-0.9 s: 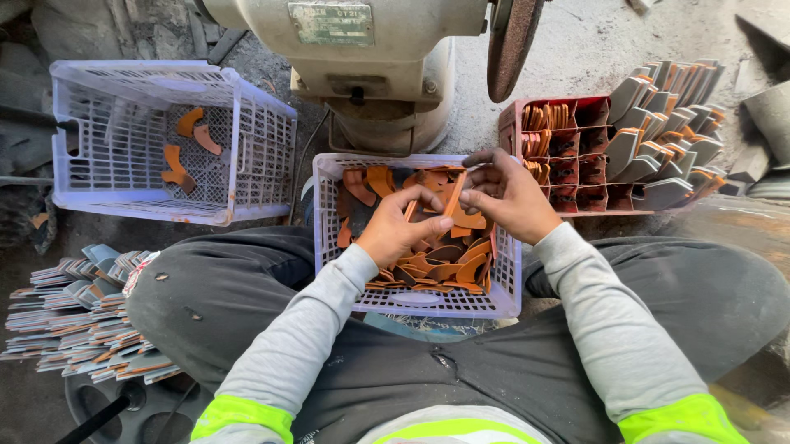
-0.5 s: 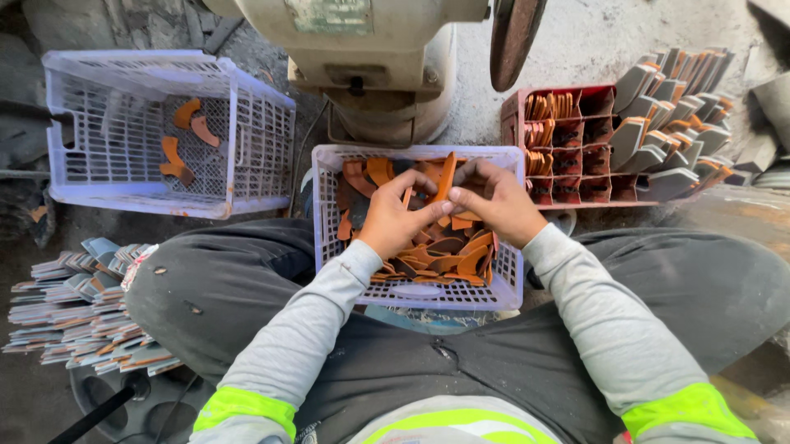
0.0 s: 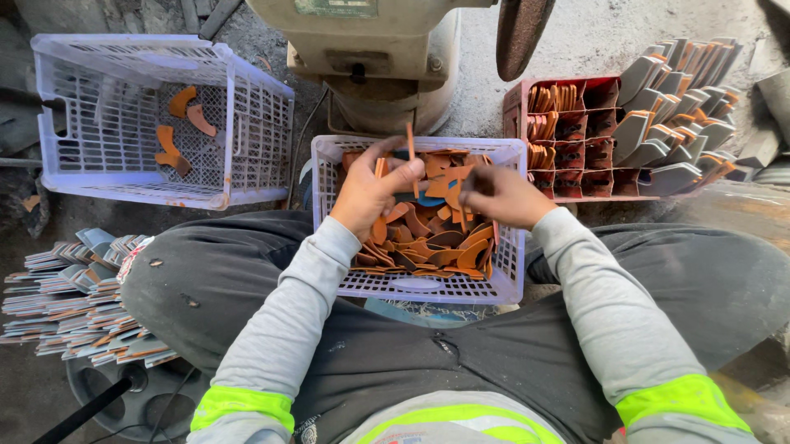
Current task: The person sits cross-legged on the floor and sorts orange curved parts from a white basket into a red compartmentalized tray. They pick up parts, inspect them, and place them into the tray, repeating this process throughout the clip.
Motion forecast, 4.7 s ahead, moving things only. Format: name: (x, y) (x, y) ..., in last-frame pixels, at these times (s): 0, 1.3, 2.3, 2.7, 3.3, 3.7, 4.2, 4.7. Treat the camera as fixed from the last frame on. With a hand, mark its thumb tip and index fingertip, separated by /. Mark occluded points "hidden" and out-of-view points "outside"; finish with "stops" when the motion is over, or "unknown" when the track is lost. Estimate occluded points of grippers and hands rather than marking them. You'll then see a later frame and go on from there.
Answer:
orange curved part: (412, 158) (390, 170) (426, 184) (421, 173) (412, 178) (414, 179) (419, 176) (427, 164)
orange curved part: hidden hidden (434, 188) (426, 175) (416, 178) (417, 179) (421, 176) (461, 153)
small stack of orange curved parts: (379, 185) (357, 177) (390, 191) (386, 184) (387, 204) (385, 202) (391, 202) (378, 185)
left hand: (414, 168)/(405, 146) (374, 142)/(381, 135) (418, 166)/(423, 148) (416, 160)/(417, 141) (403, 153)/(413, 144) (402, 156)/(418, 137) (402, 155)/(415, 136) (396, 150)/(399, 148)
right hand: (463, 198)/(464, 187) (407, 189)/(398, 166) (444, 198)/(442, 193) (430, 208)/(437, 190) (419, 220)/(422, 189) (414, 222)/(424, 189) (418, 216)/(426, 184) (480, 160)/(475, 161)

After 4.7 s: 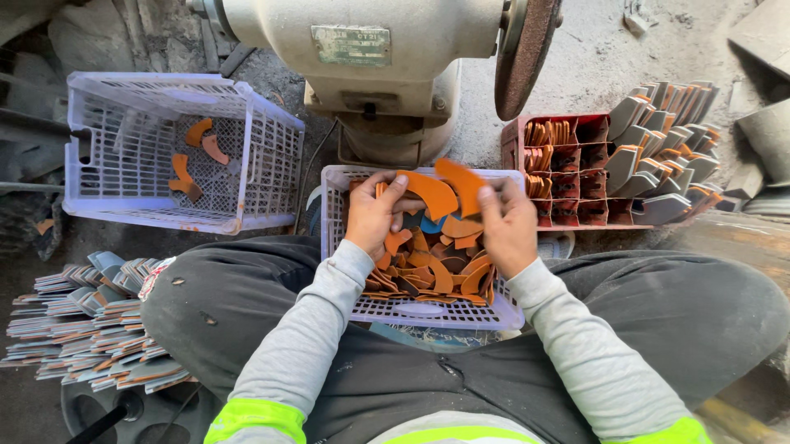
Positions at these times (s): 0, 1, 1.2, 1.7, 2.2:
orange curved part: (431, 192) (420, 195) (420, 196) (421, 199) (429, 216)
orange curved part: (463, 183) (423, 195) (422, 196) (423, 199) (432, 216)
left hand: (402, 179)/(404, 177) (402, 175)/(412, 161) (400, 176)/(417, 154) (400, 178)/(416, 158) (421, 196)/(426, 184)
right hand: (481, 189)/(476, 190) (432, 228)/(436, 197) (433, 231)/(441, 204) (436, 238)/(440, 212) (453, 211)/(442, 205)

